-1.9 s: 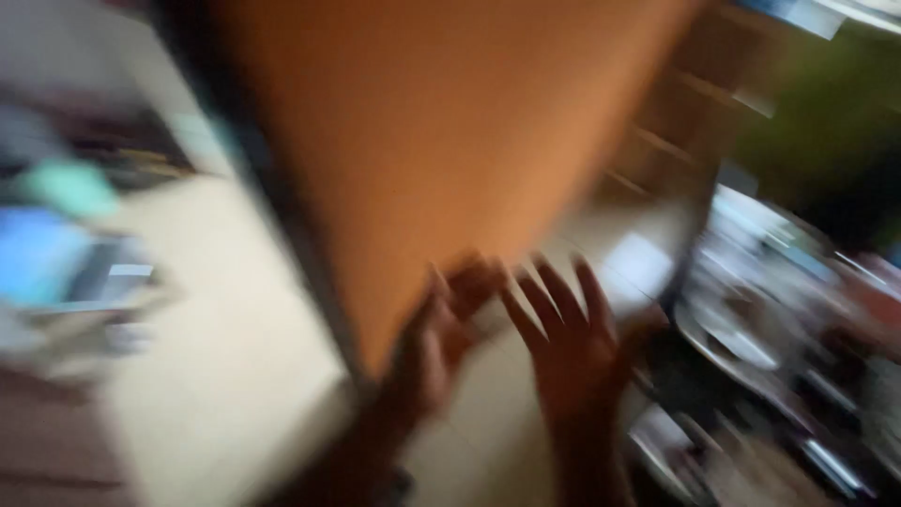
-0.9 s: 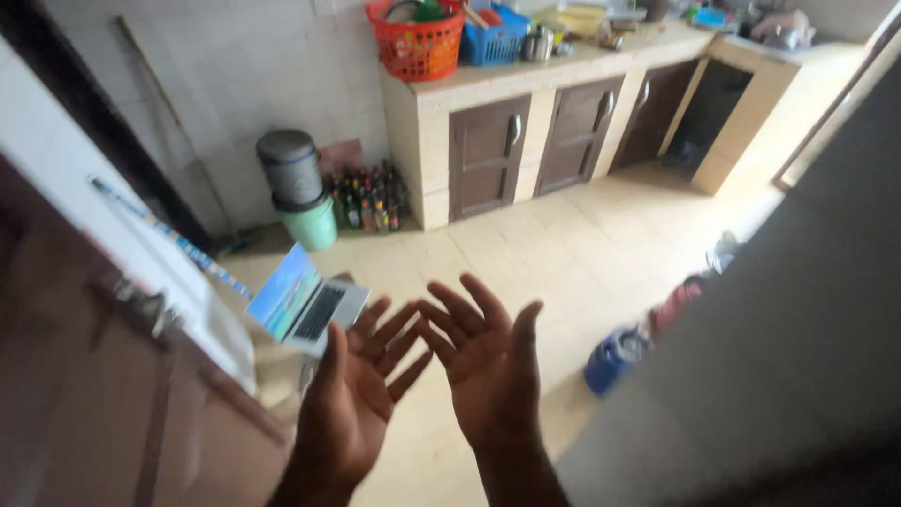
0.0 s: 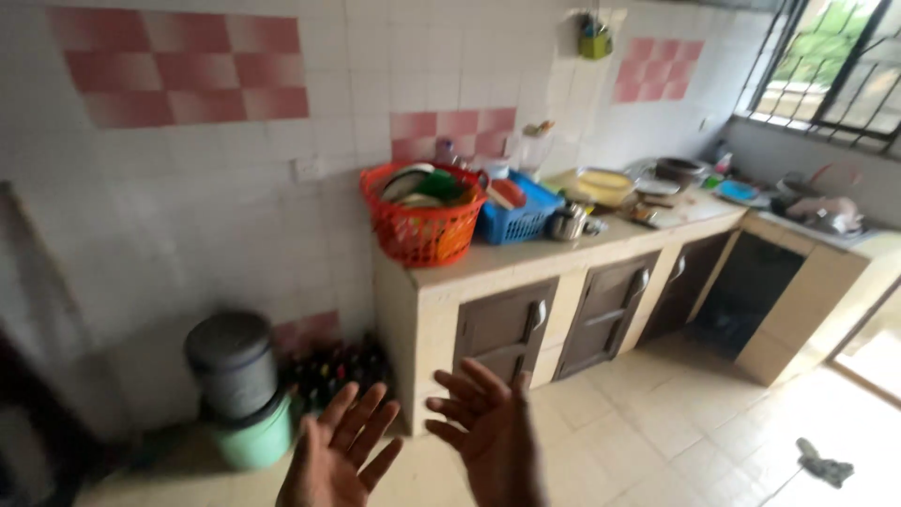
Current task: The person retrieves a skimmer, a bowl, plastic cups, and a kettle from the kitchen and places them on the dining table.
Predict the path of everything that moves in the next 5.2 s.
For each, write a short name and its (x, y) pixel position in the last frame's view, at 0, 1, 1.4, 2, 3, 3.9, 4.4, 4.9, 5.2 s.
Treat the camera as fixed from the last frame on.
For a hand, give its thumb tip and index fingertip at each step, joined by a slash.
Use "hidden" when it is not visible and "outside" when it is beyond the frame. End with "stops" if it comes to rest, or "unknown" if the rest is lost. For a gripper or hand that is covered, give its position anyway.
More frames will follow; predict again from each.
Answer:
metal skimmer with black handle: hidden (311, 223) (311, 223) (311, 223) (311, 223) (329, 236) (304, 205) (323, 209) (385, 207)
left hand: (298, 417)/(349, 392) (344, 223)/(366, 232) (342, 221)/(354, 224) (337, 226)/(335, 232) (278, 239)/(287, 247) (304, 250)/(308, 256) (313, 236)/(294, 233) (305, 212)/(307, 208) (371, 205)/(377, 202)
right hand: (522, 381)/(463, 366) (403, 228)/(377, 232) (370, 211)/(355, 215) (348, 267)/(341, 270) (321, 256)/(329, 258) (328, 253)/(332, 256) (306, 218)/(306, 220) (371, 229)/(373, 220) (440, 229)/(433, 235)

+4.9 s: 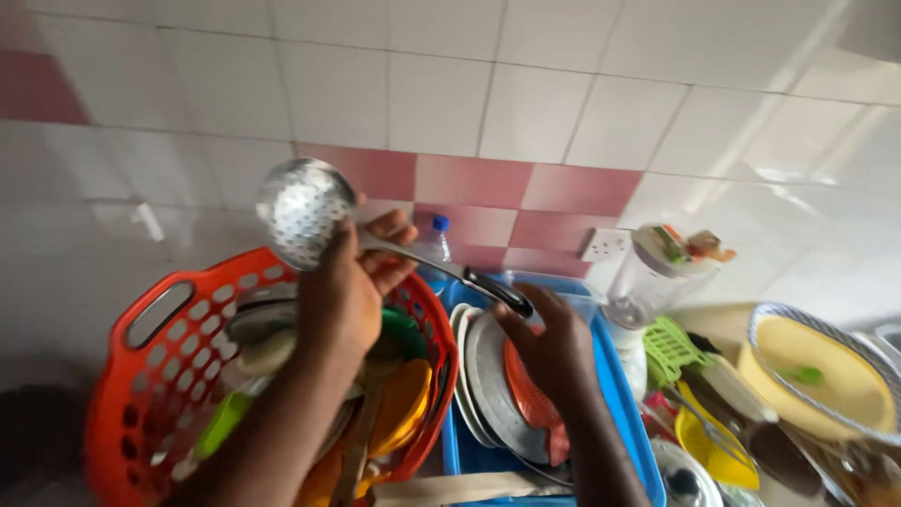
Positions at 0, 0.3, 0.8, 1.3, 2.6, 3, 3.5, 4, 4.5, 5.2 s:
metal skimmer with black handle: (377, 242) (549, 322) outside hidden hidden hidden hidden hidden hidden hidden
left hand: (344, 222)/(363, 204) (516, 276)/(540, 264) outside unknown
right hand: (498, 309)/(517, 280) (698, 426)/(660, 410) outside unknown

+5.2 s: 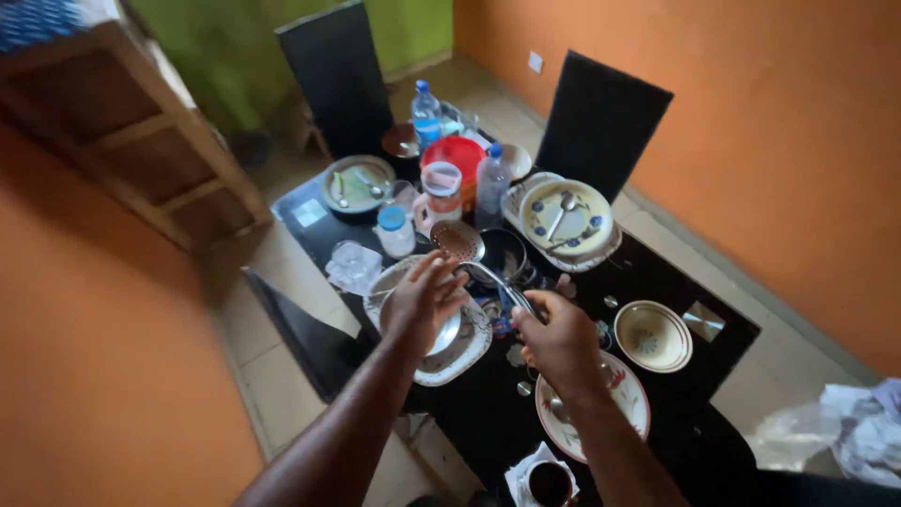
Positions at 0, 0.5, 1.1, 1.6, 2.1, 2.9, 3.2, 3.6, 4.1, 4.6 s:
metal skimmer with black handle: (487, 273) (524, 267) (524, 280) (525, 283) (525, 280) (516, 252) (516, 252) hidden hidden hidden
blue-handled serving spoon: hidden hidden (564, 290) (560, 268) (543, 291) (527, 302) (527, 302) hidden hidden hidden
left hand: (441, 261)/(439, 252) (530, 276)/(532, 279) (528, 294)/(531, 296) (537, 299)/(531, 295) (531, 297)/(535, 306) (513, 254)/(514, 256) (490, 211)/(508, 207) (408, 302)/(432, 266) unknown
right hand: (515, 308)/(521, 296) (526, 289)/(536, 279) (552, 299)/(560, 307) (565, 288)/(583, 279) (546, 299)/(550, 314) (551, 252)/(541, 257) (587, 214)/(546, 213) (568, 241)/(495, 244) outside unknown

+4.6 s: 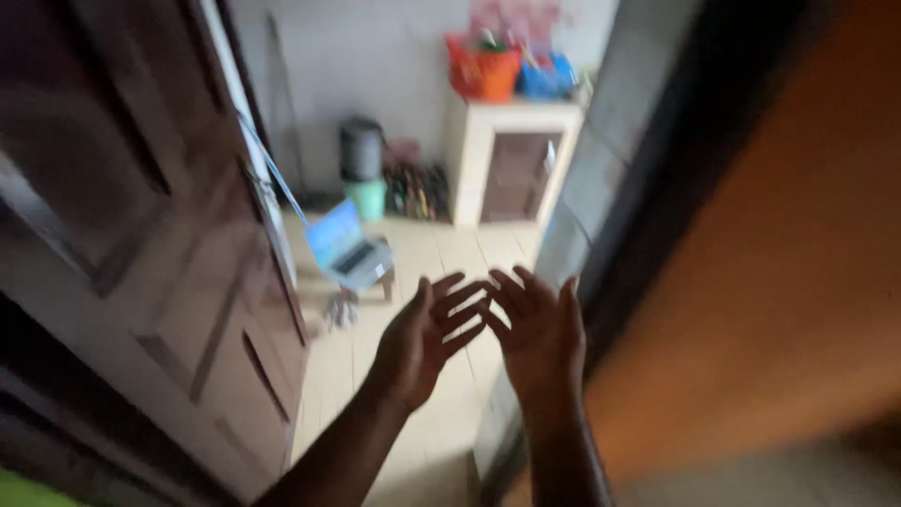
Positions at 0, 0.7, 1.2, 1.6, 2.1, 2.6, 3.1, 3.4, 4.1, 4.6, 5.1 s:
lime green plastic cup: hidden hidden hidden hidden (475, 63) (475, 63) (458, 96) (489, 76) (475, 76) stops
stack of cream and white plates: hidden hidden hidden (490, 84) (490, 84) (490, 84) (490, 84) (469, 84) (464, 94) stops
left hand: (420, 280)/(463, 275) (350, 178)/(376, 185) (449, 135)/(464, 145) (471, 98)/(481, 104) (466, 92)/(473, 97) (460, 80)/(456, 84) (453, 96)/(450, 100) (459, 103)/(457, 104) (459, 117)/(461, 111) stops
right hand: (578, 286)/(518, 272) (453, 187)/(418, 179) (527, 161)/(499, 149) (525, 116)/(504, 109) (501, 105)/(486, 104) (481, 84)/(479, 94) (452, 126)/(454, 128) (494, 108)/(495, 110) (480, 143)/(483, 145) (475, 159)/(477, 163) (453, 152)/(455, 153)

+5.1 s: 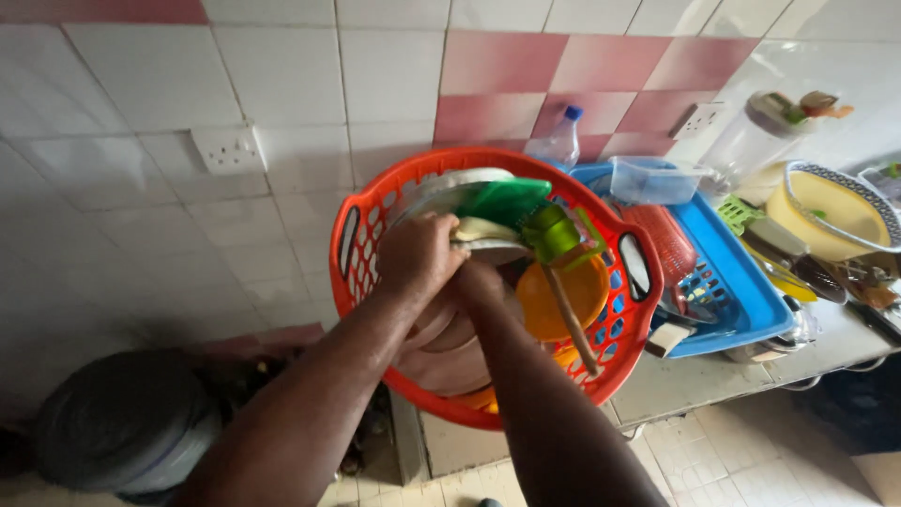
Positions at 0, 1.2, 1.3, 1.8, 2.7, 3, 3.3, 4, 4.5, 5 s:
brown and cream ceramic bowl: hidden (509, 276) (519, 274) (533, 255) outside outside hidden hidden hidden hidden
stack of cream and white plates: (484, 234) (475, 225) (473, 224) (407, 275) (407, 275) hidden hidden hidden hidden hidden
left hand: (467, 252)/(454, 223) (472, 247)/(440, 218) (467, 250)/(437, 226) (449, 211)/(509, 221) outside outside unknown
right hand: (444, 278)/(447, 269) (560, 265)/(544, 264) (576, 258)/(560, 258) (458, 289)/(475, 279) outside unknown

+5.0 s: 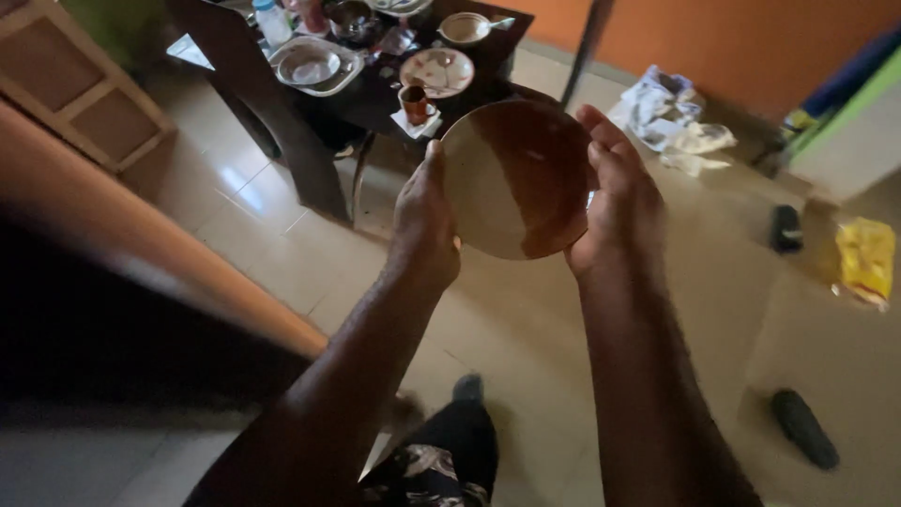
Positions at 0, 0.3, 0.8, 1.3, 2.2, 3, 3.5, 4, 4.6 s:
brown and cream ceramic bowl: (515, 179) (482, 129) (494, 21) outside outside outside outside outside (378, 24)
left hand: (431, 152)/(456, 152) (418, 101)/(443, 99) (444, 7)/(456, 9) outside outside outside outside outside (363, 27)/(363, 38)
right hand: (600, 149)/(586, 115) (542, 103)/(529, 79) outside outside outside outside outside outside (368, 4)/(373, 17)

